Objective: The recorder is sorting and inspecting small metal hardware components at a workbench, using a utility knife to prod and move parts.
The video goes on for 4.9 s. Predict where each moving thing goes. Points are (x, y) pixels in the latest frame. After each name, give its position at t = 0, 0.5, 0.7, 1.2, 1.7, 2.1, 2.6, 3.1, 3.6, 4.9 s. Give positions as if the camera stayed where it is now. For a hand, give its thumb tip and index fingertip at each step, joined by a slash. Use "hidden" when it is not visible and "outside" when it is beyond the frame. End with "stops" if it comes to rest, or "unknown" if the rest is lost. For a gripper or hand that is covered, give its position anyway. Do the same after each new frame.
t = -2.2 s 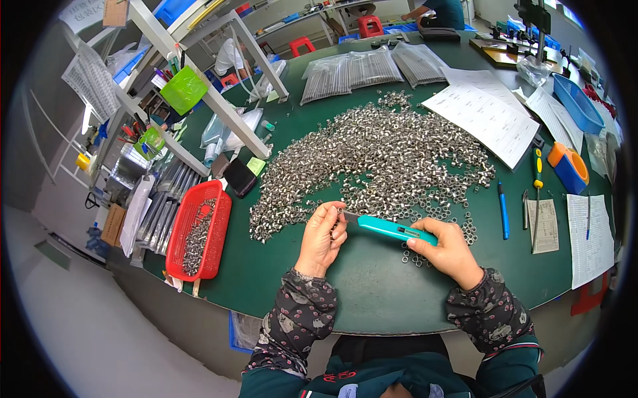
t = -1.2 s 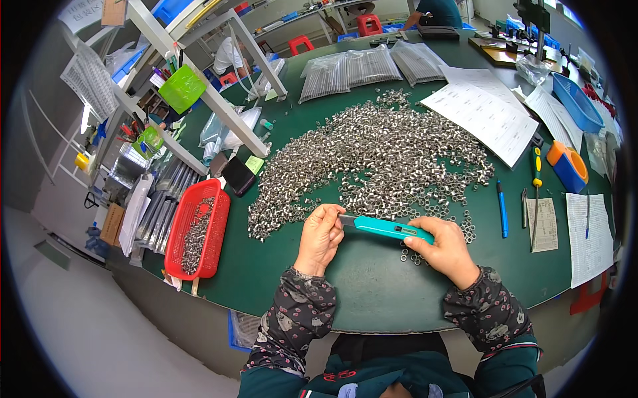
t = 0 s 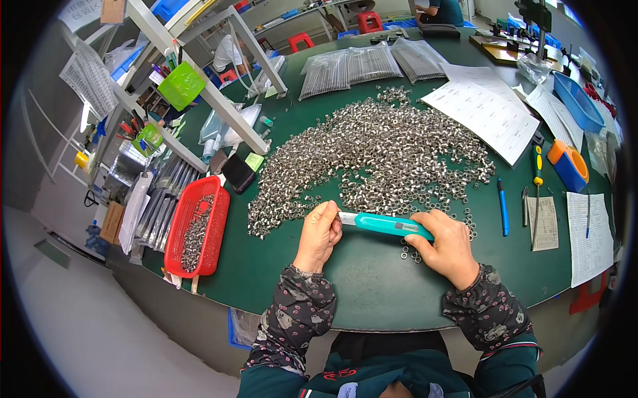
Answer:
teal utility knife: (388, 225) (389, 227) (390, 228) (390, 228) (392, 229) (397, 230) (397, 222) (393, 223) (390, 228) (398, 238)
handful of small metal rings: (337, 215) (334, 215) (336, 215) (337, 217) (338, 222) (344, 228) (346, 222) (338, 207) (337, 212) (324, 218)
left hand: (328, 201)/(337, 216) (328, 203)/(337, 205) (328, 204)/(336, 204) (331, 206)/(338, 213) (333, 207)/(338, 221) (342, 215)/(339, 229) (341, 212)/(344, 224) (331, 206)/(337, 202) (331, 207)/(335, 204) (317, 200)/(328, 198)
right hand: (410, 238)/(415, 222) (409, 241)/(414, 227) (409, 242)/(414, 228) (410, 242)/(413, 230) (413, 240)/(416, 227) (421, 238)/(424, 220) (428, 232)/(430, 215) (413, 238)/(417, 225) (409, 243)/(412, 236) (419, 247)/(421, 231)

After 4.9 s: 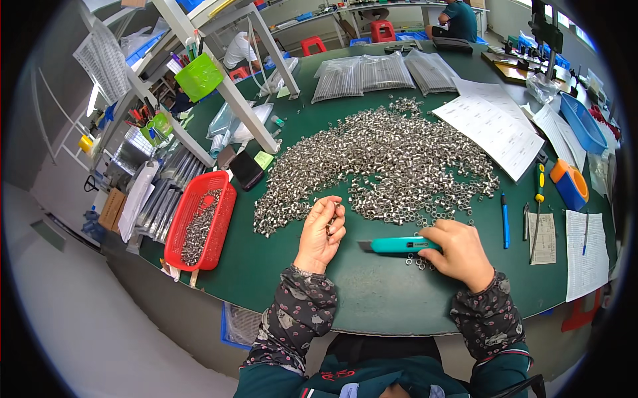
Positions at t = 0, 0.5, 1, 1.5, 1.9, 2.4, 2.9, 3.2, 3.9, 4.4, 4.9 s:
teal utility knife: (404, 245) (400, 232) (402, 231) (401, 225) (400, 232) (403, 225) (399, 231) (398, 232) (414, 212) (401, 231) (426, 187)
handful of small metal rings: (332, 221) (341, 216) (347, 213) (347, 212) (347, 214) (343, 211) (342, 213) (343, 213) (345, 211) (349, 215) (334, 211)
left hand: (326, 202)/(337, 201) (340, 210)/(345, 203) (345, 212)/(350, 206) (343, 210)/(350, 208) (343, 210)/(351, 208) (340, 209)/(344, 204) (336, 207)/(343, 204) (338, 208)/(344, 206) (341, 208)/(347, 208) (346, 212)/(352, 212) (328, 205)/(336, 206)
right hand: (424, 254)/(426, 239) (420, 247)/(427, 232) (418, 246)/(426, 235) (419, 242)/(429, 229) (416, 248)/(423, 236) (419, 241)/(426, 233) (415, 247)/(422, 237) (415, 247)/(420, 239) (424, 235)/(433, 224) (417, 246)/(423, 235) (434, 226)/(427, 207)

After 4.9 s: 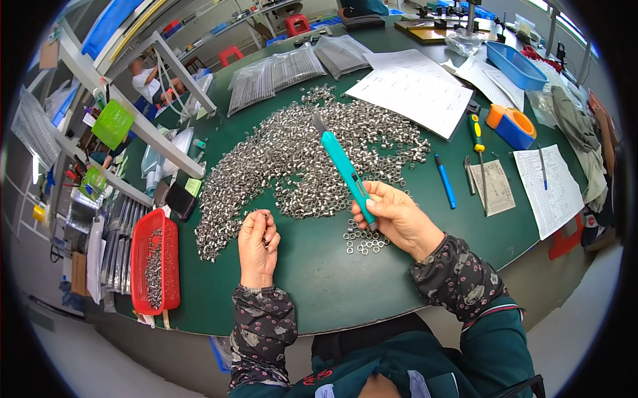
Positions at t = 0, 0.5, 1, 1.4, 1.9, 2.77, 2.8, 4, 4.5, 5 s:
teal utility knife: (346, 171) (361, 176) (370, 178) (365, 186) (372, 170) (299, 220) (299, 220) (306, 231) stops
left hand: (257, 215)/(265, 214) (259, 214)/(266, 214) (327, 239)/(332, 238) (342, 247)/(346, 246) (329, 235)/(338, 232) (290, 222)/(297, 225) (289, 222)/(296, 225) (291, 223)/(298, 236) (285, 221)/(294, 230) (297, 225)/(304, 232)
right hand: (364, 208)/(354, 191) (361, 208)/(358, 181) (357, 213)/(361, 189) (353, 218)/(353, 199) (362, 214)/(369, 196) (351, 229)/(337, 219) (352, 229)/(336, 220) (341, 256)/(325, 231) (342, 241)/(323, 218) (344, 241)/(327, 217)

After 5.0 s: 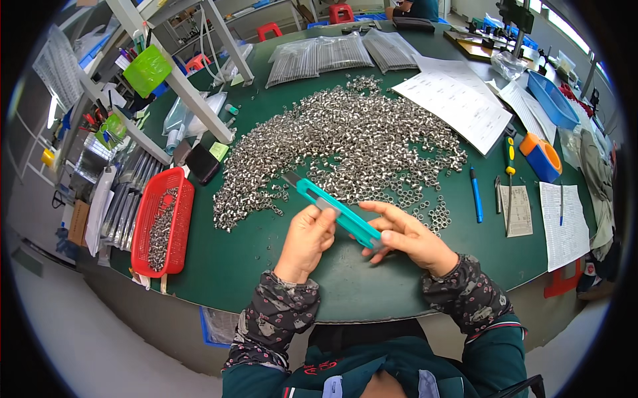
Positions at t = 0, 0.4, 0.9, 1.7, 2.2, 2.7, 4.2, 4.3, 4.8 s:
teal utility knife: (337, 213) (378, 192) (373, 210) (368, 217) (368, 213) (374, 202) (376, 198) (372, 207) (368, 212)
handful of small metal rings: hidden (338, 219) (313, 204) (317, 205) (316, 207) (310, 201) (313, 199) (313, 199) (307, 206)
left hand: (330, 209)/(335, 217) (335, 214)/(349, 209) (310, 199)/(321, 192) (311, 200)/(321, 202) (310, 198)/(321, 204) (302, 195)/(317, 198) (307, 197)/(314, 201) (306, 196)/(314, 199) (304, 196)/(312, 193)
right hand: (379, 234)/(362, 207) (386, 225)/(378, 203) (390, 222)/(385, 209) (383, 230)/(382, 215) (386, 228)/(383, 205) (390, 220)/(393, 195) (390, 219)/(392, 196) (387, 221)/(388, 201) (384, 227)/(384, 206)

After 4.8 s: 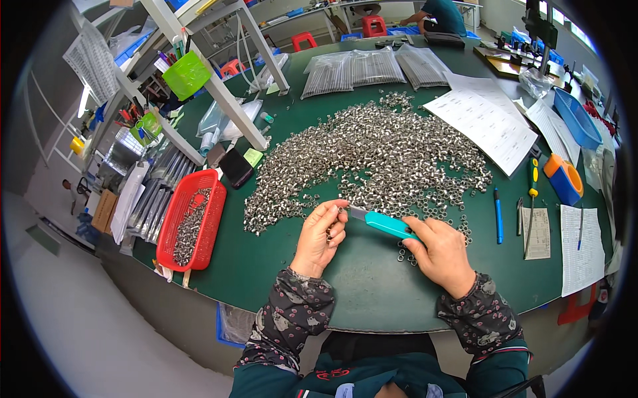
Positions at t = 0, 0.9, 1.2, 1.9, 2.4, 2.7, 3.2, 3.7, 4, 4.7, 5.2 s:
teal utility knife: (395, 227) (391, 232) (390, 231) (392, 230) (392, 231) (392, 231) (390, 233) (395, 219) (408, 214) (413, 204) (447, 173)
left hand: (335, 207)/(343, 205) (343, 207)/(349, 210) (340, 208)/(346, 212) (341, 207)/(347, 214) (340, 206)/(344, 219) (340, 206)/(345, 218) (334, 203)/(340, 222) (328, 202)/(337, 223) (324, 208)/(328, 201) (174, 208)/(183, 215) (313, 250)/(320, 228)
right hand: (408, 242)/(410, 223) (408, 246)/(403, 233) (405, 244)/(404, 228) (406, 244)/(405, 225) (406, 245)/(407, 227) (406, 245)/(406, 226) (406, 247)/(406, 227) (411, 236)/(412, 216) (425, 229)/(425, 208) (427, 219)/(429, 202) (452, 196)/(445, 187)

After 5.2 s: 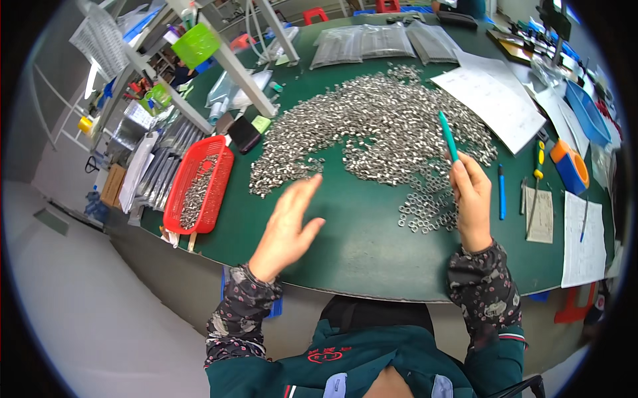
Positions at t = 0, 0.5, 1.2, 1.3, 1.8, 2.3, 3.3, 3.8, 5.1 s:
teal utility knife: (450, 142) (445, 139) (434, 146) (424, 153) (395, 193) (393, 196) (398, 189) (390, 198) (390, 198)
handful of small metal rings: hidden (287, 169) (324, 175) (341, 167) (342, 169) (345, 172) (345, 170) (347, 174) (347, 175)
left hand: (315, 212)/(322, 189) (304, 186)/(302, 181) (327, 167)/(326, 164) (338, 163)/(337, 159) (333, 165)/(341, 166) (340, 168)/(348, 168) (335, 168)/(345, 167) (340, 171)/(348, 171) (342, 171)/(349, 173)
right hand: (454, 165)/(448, 156) (451, 165)/(446, 157) (440, 170)/(438, 161) (434, 176)/(433, 166) (408, 206)/(410, 191) (405, 208)/(406, 195) (408, 206)/(414, 189) (402, 210)/(404, 199) (404, 213)/(406, 201)

